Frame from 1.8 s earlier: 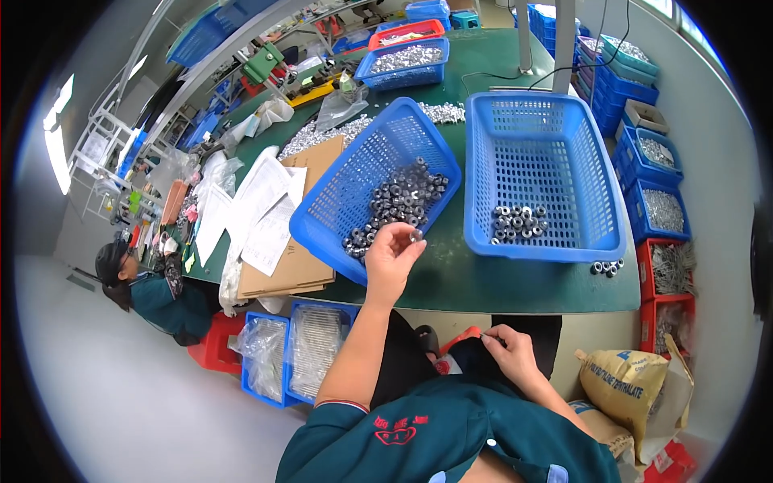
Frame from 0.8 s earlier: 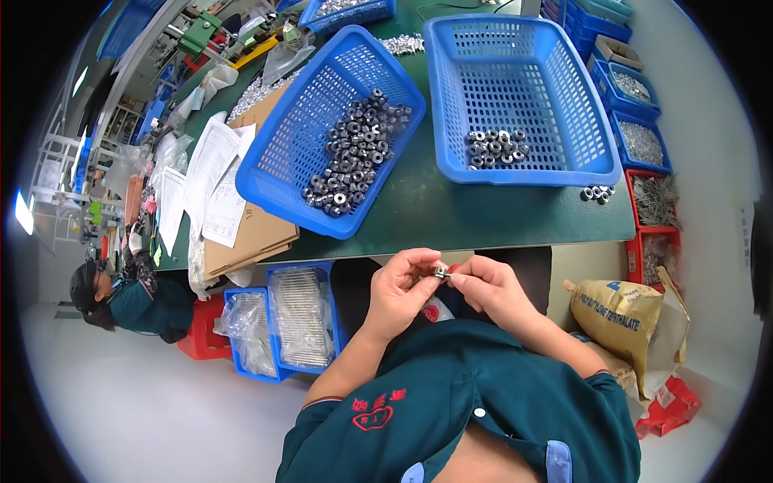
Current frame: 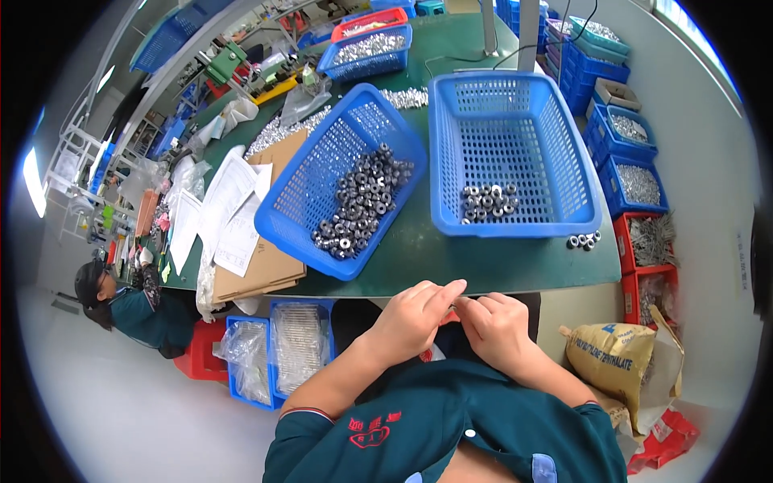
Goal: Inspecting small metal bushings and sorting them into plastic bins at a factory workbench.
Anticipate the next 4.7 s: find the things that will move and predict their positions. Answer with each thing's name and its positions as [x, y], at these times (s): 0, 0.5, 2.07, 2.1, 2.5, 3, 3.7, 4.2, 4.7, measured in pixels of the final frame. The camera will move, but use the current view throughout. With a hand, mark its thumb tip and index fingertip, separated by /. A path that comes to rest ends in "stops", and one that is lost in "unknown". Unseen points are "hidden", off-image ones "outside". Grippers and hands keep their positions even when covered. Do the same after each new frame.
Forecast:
small shiny metal bushing: hidden hidden [404, 276] [407, 283] [426, 318] [430, 320] hidden hidden hidden
thin metal gauge pin: hidden hidden [465, 313] [464, 315] [438, 321] [441, 320] [453, 310] hidden hidden
left hand: [440, 308]/[463, 282] [490, 205]/[490, 205] [402, 280]/[397, 266] [405, 290]/[400, 275] [422, 326]/[420, 309] [424, 325]/[427, 300] [430, 298]/[446, 271] [491, 198]/[490, 197] [445, 220]/[450, 208]
right hand: [466, 316]/[463, 310] [483, 309]/[486, 309] [468, 316]/[471, 313] [464, 317]/[466, 313] [440, 325]/[443, 320] [446, 320]/[442, 327] [455, 315]/[458, 312] [481, 315]/[484, 315] [479, 310]/[481, 308]

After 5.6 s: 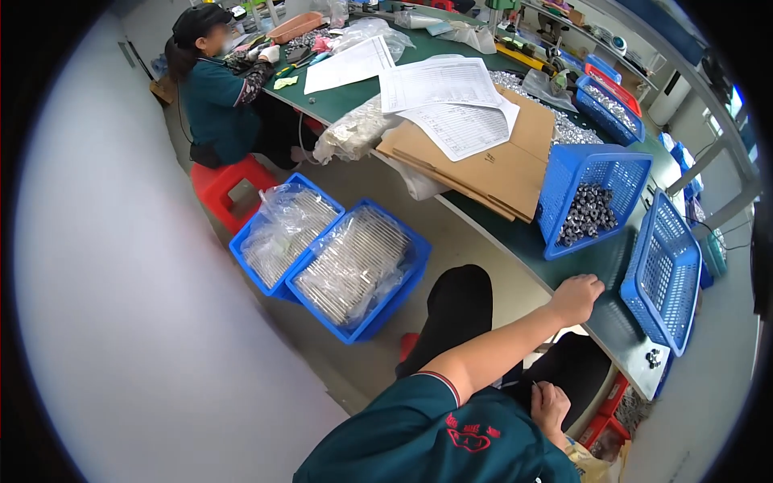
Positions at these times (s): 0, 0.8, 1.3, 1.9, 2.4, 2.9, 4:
small shiny metal bushing: hidden hidden hidden hidden [561, 305] [555, 336] [566, 342]
thin metal gauge pin: [536, 385] [532, 383] hidden hidden [539, 357] [571, 344] [570, 347]
left hand: [589, 296]/[597, 292] [584, 296]/[591, 292] [555, 249]/[554, 246] [556, 250]/[555, 250] [556, 310]/[560, 301] [552, 344]/[560, 331] [557, 340]/[572, 336]
right hand: [535, 386]/[539, 388] [530, 384]/[534, 387] [524, 368]/[527, 369] [528, 363]/[529, 364] [538, 361]/[539, 359] [568, 349]/[574, 343] [568, 353]/[573, 351]

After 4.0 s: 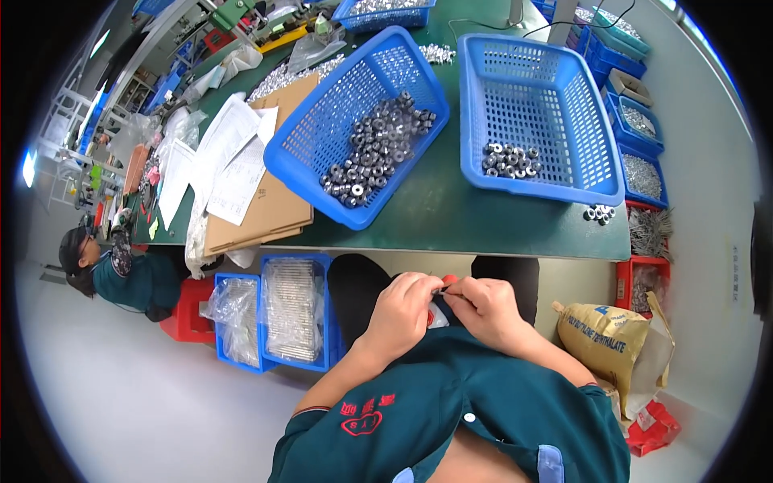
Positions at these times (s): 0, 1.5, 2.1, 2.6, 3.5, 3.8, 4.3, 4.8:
small shiny metal bushing: hidden hidden [419, 205] [437, 283] [433, 291] [440, 287] hidden hidden
thin metal gauge pin: [447, 292] [474, 286] [466, 287] [455, 288] [446, 293] [449, 288] [469, 291] [481, 292]
left hand: [426, 294]/[438, 283] [400, 164]/[394, 158] [419, 215]/[413, 201] [430, 287]/[432, 273] [429, 299]/[433, 273] [432, 293]/[445, 262] [507, 163]/[516, 163] [502, 144]/[512, 138]
right hand: [450, 298]/[454, 294] [478, 291]/[482, 290] [480, 293]/[482, 292] [453, 292]/[457, 286] [451, 298]/[453, 298] [460, 297]/[464, 294] [470, 291]/[475, 292] [483, 297]/[487, 297]

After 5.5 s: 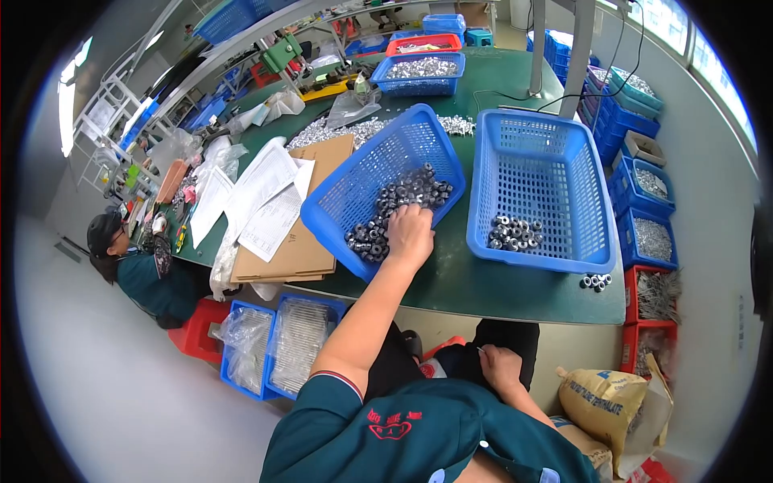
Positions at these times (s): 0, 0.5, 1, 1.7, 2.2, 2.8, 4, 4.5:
small shiny metal bushing: hidden hidden [423, 305] [433, 343] [433, 346] [437, 342] [439, 348] [428, 356]
thin metal gauge pin: [481, 350] [477, 346] [473, 340] [443, 346] [443, 350] [447, 345] hidden hidden
left hand: [430, 233]/[429, 219] [423, 226]/[424, 220] [419, 309]/[422, 293] [430, 350]/[438, 324] [431, 353]/[438, 328] [435, 351]/[440, 326] [433, 352]/[436, 328] [425, 361]/[426, 340]
right hand: [482, 353]/[485, 352] [481, 352]/[486, 354] [476, 344]/[479, 341] [449, 349]/[451, 344] [446, 356]/[449, 356] [455, 344]/[449, 355] [452, 345]/[448, 360] [436, 357]/[432, 363]

